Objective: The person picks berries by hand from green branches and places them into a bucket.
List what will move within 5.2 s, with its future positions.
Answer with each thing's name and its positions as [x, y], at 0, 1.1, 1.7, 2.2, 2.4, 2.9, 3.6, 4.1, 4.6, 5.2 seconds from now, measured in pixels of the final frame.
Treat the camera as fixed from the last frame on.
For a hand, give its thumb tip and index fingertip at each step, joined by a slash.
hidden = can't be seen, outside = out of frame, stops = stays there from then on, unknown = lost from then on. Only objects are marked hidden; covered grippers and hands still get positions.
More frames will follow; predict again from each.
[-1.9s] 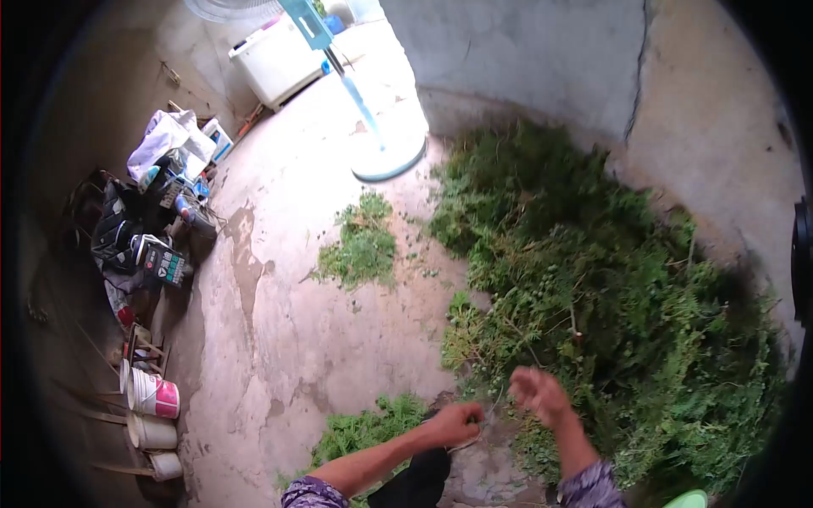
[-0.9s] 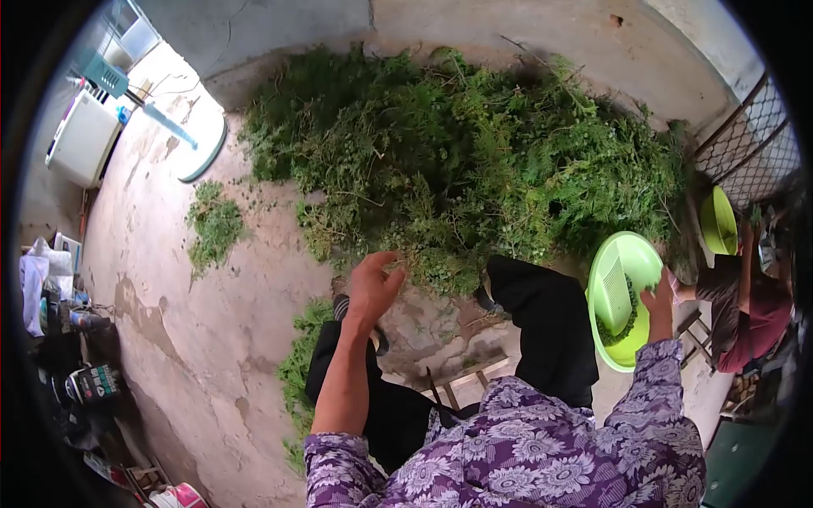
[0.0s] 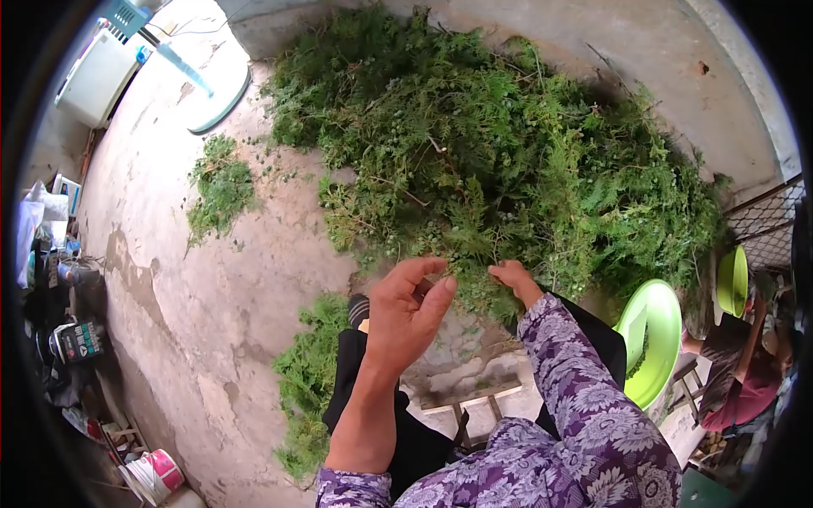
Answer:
green cypress branch with berries: [483, 284] [429, 233] [458, 232] [464, 233] [448, 235] [455, 231] [465, 229] [463, 230] [449, 234] [442, 237]
left hand: [450, 281]/[442, 268] [416, 227]/[415, 232] [427, 229]/[433, 233] [436, 236]/[442, 242] [420, 239]/[432, 247] [427, 240]/[435, 235] [438, 235]/[449, 239] [443, 235]/[447, 242] [424, 236]/[431, 242] [408, 233]/[419, 235]
right hand: [489, 268]/[498, 267] [464, 284]/[458, 261] [516, 220]/[516, 194] [507, 215]/[510, 207] [531, 192]/[530, 189] [505, 227]/[484, 198] [501, 220]/[484, 196] [492, 232]/[478, 205] [501, 214]/[490, 206] [513, 199]/[502, 208]

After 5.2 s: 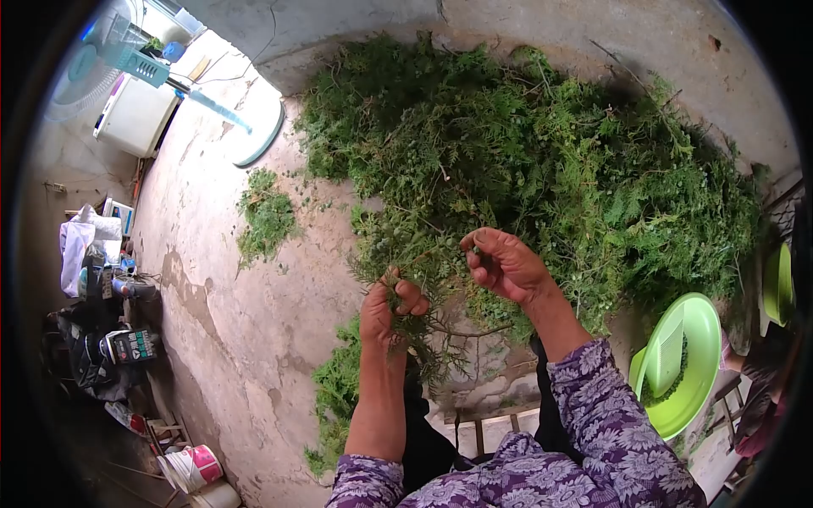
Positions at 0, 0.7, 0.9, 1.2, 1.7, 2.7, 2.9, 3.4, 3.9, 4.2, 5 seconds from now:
green cypress branch with berries: [404, 276] [416, 269] [416, 269] [410, 271] [410, 271] [394, 275] [388, 275] [390, 275] [390, 275] [382, 277] [398, 276]
handful of small green berries: [480, 257] [480, 251] [480, 249] [480, 247] [470, 248] [450, 303] [448, 304] [453, 281] [450, 269] [440, 293] [468, 275]
left hand: [385, 271]/[393, 272] [442, 269]/[438, 274] [433, 272]/[436, 277] [407, 268]/[415, 279] [415, 268]/[423, 274] [386, 264]/[387, 273] [382, 265]/[383, 272] [384, 264]/[386, 273] [384, 263]/[387, 273] [376, 266]/[378, 277] [381, 267]/[392, 284]
right hand: [480, 234]/[471, 243] [449, 261]/[443, 257] [457, 249]/[451, 246] [484, 227]/[474, 229] [476, 239]/[462, 229] [446, 283]/[446, 288] [444, 282]/[442, 290] [455, 258]/[440, 267] [458, 259]/[439, 252] [445, 280]/[434, 280] [464, 255]/[452, 255]

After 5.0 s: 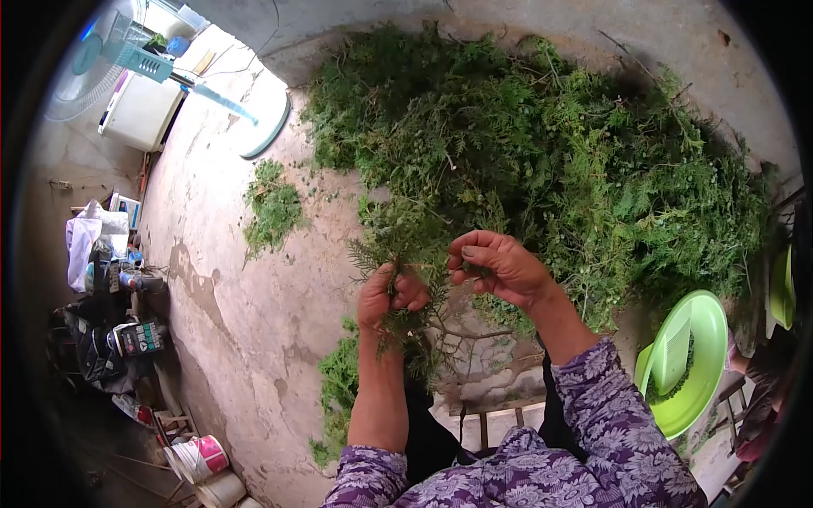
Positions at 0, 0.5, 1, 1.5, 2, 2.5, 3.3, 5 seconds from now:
green cypress branch with berries: [401, 268] [419, 260] [417, 260] [415, 262] [416, 263] [385, 267] [352, 247] [347, 260]
left hand: [384, 258]/[395, 276] [414, 259]/[424, 278] [413, 259]/[425, 271] [414, 261]/[424, 268] [416, 259]/[427, 269] [370, 255]/[384, 277] [358, 261]/[367, 265] [352, 270]/[365, 268]
right hand: [469, 247]/[456, 247] [461, 256]/[452, 243] [463, 263]/[451, 255] [461, 261]/[449, 253] [459, 257]/[452, 248] [469, 257]/[463, 255] [699, 318]/[693, 322] [633, 275]/[634, 282]

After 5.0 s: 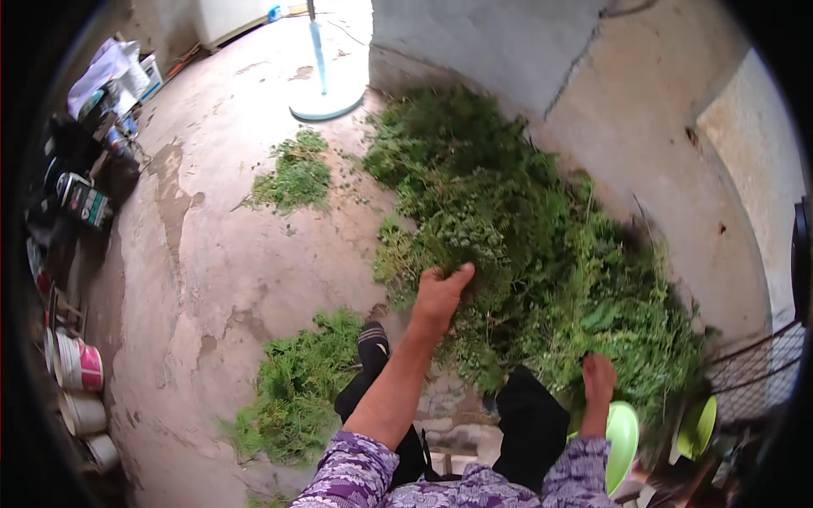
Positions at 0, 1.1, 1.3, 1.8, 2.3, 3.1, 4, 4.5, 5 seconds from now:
green cypress branch with berries: [462, 257] [525, 291] [518, 284] [515, 285] [511, 284] [507, 278] [508, 279] [514, 284] [517, 287]
left hand: [469, 265]/[468, 270] [526, 296]/[526, 297] [523, 288]/[523, 289] [520, 286]/[519, 284] [516, 287]/[515, 285] [515, 280]/[511, 278] [518, 281]/[511, 282] [518, 285]/[514, 288] [523, 293]/[520, 298]
right hand: [600, 358]/[600, 362] [566, 283]/[564, 283] [580, 280]/[575, 282] [538, 291]/[541, 288] [541, 293]/[542, 291] [535, 295]/[529, 293] [570, 282]/[568, 279] [555, 283]/[546, 290] [542, 289]/[538, 291]

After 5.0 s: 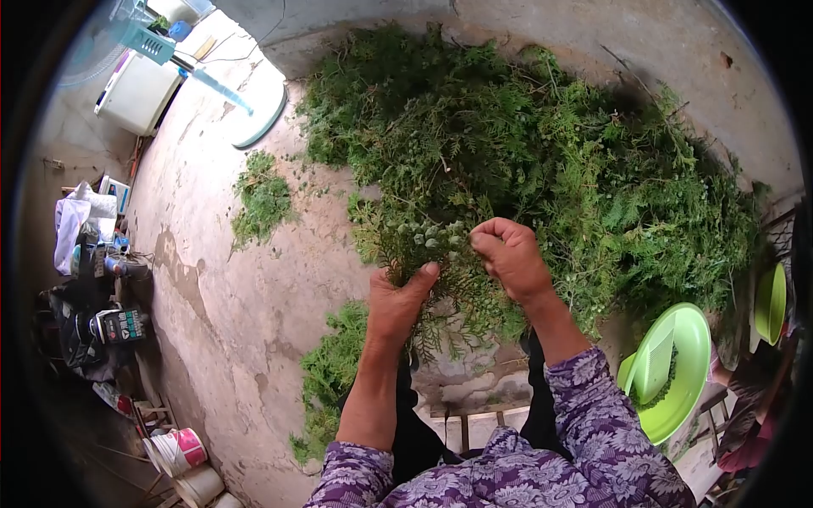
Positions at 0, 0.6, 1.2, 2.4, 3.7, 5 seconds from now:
green cypress branch with berries: [423, 260] [420, 261] [437, 261] [429, 263] [445, 257] [433, 274]
handful of small green berries: hidden [500, 238] [479, 238] hidden hidden hidden
left hand: [434, 265]/[434, 272] [427, 267]/[428, 266] [442, 268]/[443, 258] [434, 265]/[436, 259] [452, 258]/[436, 233] [439, 266]/[439, 263]
right hand: [476, 239]/[475, 243] [500, 214]/[498, 210] [461, 243]/[463, 229] [468, 250]/[470, 244] [454, 271]/[457, 260] [505, 212]/[494, 216]

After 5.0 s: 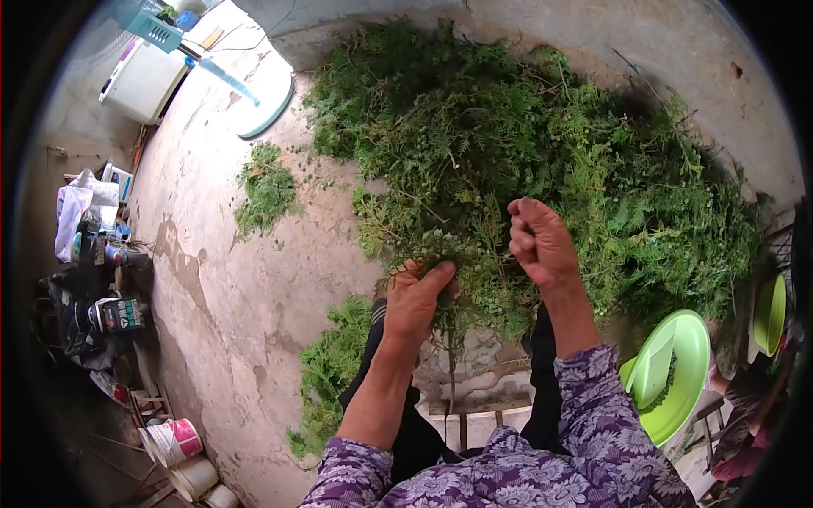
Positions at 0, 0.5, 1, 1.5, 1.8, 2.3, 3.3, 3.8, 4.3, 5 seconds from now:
green cypress branch with berries: [442, 271] [436, 270] [429, 267] [433, 269] [434, 271] [418, 268] [418, 272] [405, 268] [412, 274] [440, 271]
handful of small green berries: hidden hidden [507, 252] [497, 260] [491, 264] [481, 272] [470, 271] [487, 257] [477, 256] hidden
left hand: [449, 263]/[449, 260] [443, 264]/[446, 261] [435, 264]/[439, 260] [441, 263]/[447, 261] [442, 264]/[448, 265] [418, 253]/[421, 254] [419, 256]/[425, 258] [404, 250]/[405, 253] [424, 254]/[423, 249] [452, 265]/[453, 253]
right hand: [517, 211]/[506, 215] [473, 246]/[466, 245] [495, 227]/[494, 222] [462, 258]/[452, 252] [462, 259]/[458, 259] [471, 253]/[462, 243] [460, 249]/[442, 243] [472, 241]/[463, 233] [482, 218]/[456, 227] [481, 226]/[447, 257]

